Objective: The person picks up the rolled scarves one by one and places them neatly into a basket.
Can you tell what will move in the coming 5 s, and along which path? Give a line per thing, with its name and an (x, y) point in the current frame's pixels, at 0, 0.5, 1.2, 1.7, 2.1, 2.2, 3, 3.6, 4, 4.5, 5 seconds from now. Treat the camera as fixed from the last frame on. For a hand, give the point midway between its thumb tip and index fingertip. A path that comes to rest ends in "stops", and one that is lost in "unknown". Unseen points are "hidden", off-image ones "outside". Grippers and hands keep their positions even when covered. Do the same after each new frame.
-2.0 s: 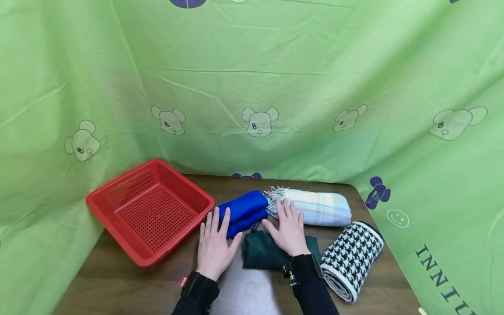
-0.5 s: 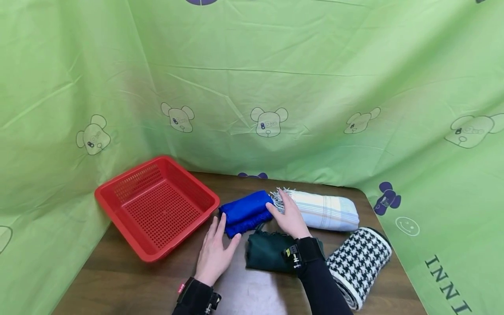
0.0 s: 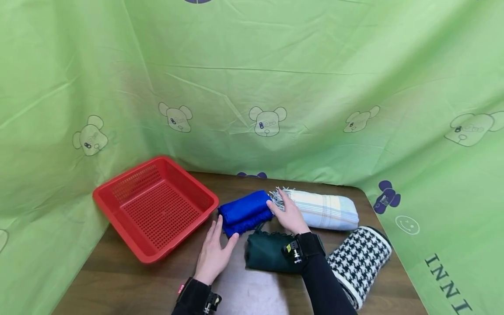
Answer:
left hand: (233, 226) (233, 225) (229, 222) (224, 219) stops
right hand: (280, 196) (281, 197) (280, 194) (279, 192) (277, 191) (276, 193) (273, 194) (271, 194) (270, 194) (268, 195) (268, 198)

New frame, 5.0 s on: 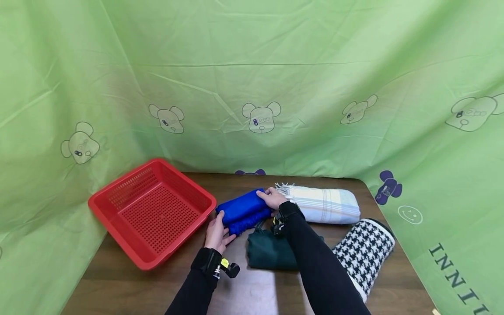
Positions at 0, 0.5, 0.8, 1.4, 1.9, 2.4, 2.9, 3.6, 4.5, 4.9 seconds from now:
rolled royal blue scarf: (243, 211) (244, 211) (243, 211) (243, 212) (243, 212) (242, 214) (241, 215) (242, 213) (245, 205) (247, 198)
left hand: (223, 217) (222, 216) (225, 216) (226, 215) (227, 216) (226, 218) (225, 219) (224, 218) (229, 209) (230, 201)
right hand: (267, 196) (267, 196) (267, 197) (268, 199) (269, 201) (266, 202) (267, 204) (269, 201) (274, 194) (277, 189)

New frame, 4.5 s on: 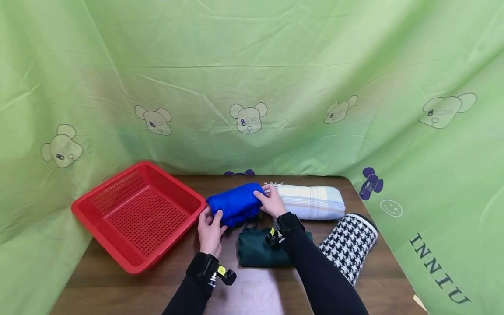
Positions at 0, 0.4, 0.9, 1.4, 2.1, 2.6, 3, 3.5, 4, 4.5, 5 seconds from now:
rolled royal blue scarf: (235, 204) (237, 197) (234, 189) (224, 184) (203, 186) (187, 186) (176, 185) (163, 187) (153, 189) (146, 190) (148, 192)
left hand: (219, 209) (220, 201) (215, 193) (204, 186) (179, 186) (163, 182) (150, 180) (139, 180) (127, 180) (125, 182) (121, 189)
right hand: (263, 193) (266, 187) (264, 180) (255, 175) (237, 181) (222, 182) (210, 185) (196, 190) (184, 192) (174, 195) (171, 194)

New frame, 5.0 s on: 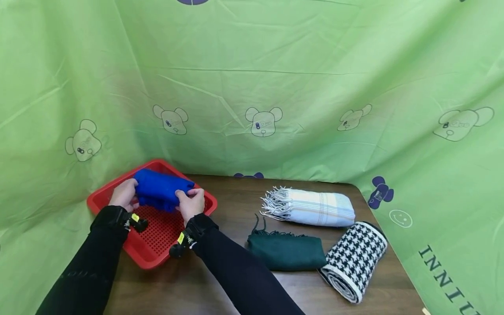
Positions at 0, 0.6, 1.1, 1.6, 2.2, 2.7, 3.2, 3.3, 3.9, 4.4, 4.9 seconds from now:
rolled royal blue scarf: (163, 190) (168, 191) (169, 195) (170, 196) (173, 195) stops
left hand: (137, 186) (148, 187) (150, 190) (152, 192) (158, 188) unknown
right hand: (185, 193) (187, 195) (186, 198) (188, 199) (189, 198) (191, 197) (196, 187) (196, 186) (197, 172) (202, 165) (220, 163)

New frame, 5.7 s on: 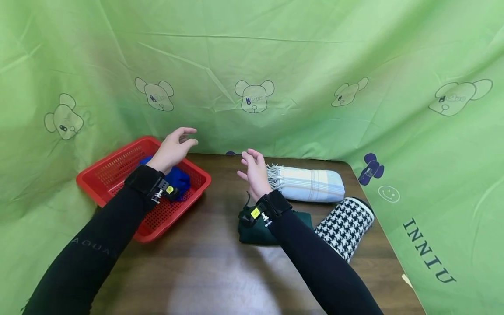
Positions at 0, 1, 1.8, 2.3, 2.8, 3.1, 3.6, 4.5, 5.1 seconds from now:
left hand: (200, 135) (230, 154) (238, 168) (240, 179) (242, 193) (241, 199) (240, 206) (248, 213) (248, 213)
right hand: (250, 151) (290, 161) (302, 168) (307, 177) (311, 187) (311, 191) (311, 197) (308, 208) (304, 209)

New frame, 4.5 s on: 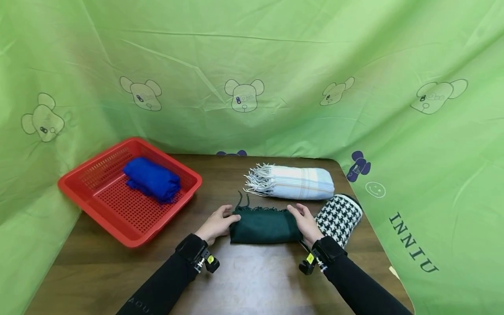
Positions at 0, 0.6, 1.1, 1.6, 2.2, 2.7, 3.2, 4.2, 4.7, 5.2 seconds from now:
rolled dark green scarf: (266, 226) (265, 226) (262, 226) (260, 226) (257, 229) (255, 230) (254, 230) (252, 231) (250, 225) (250, 218)
left hand: (240, 213) (240, 212) (237, 211) (235, 211) (232, 208) (230, 209) (230, 212) (228, 213) (226, 206) (226, 195)
right hand: (299, 206) (296, 207) (291, 211) (288, 214) (284, 218) (281, 220) (280, 220) (278, 219) (277, 215) (278, 209)

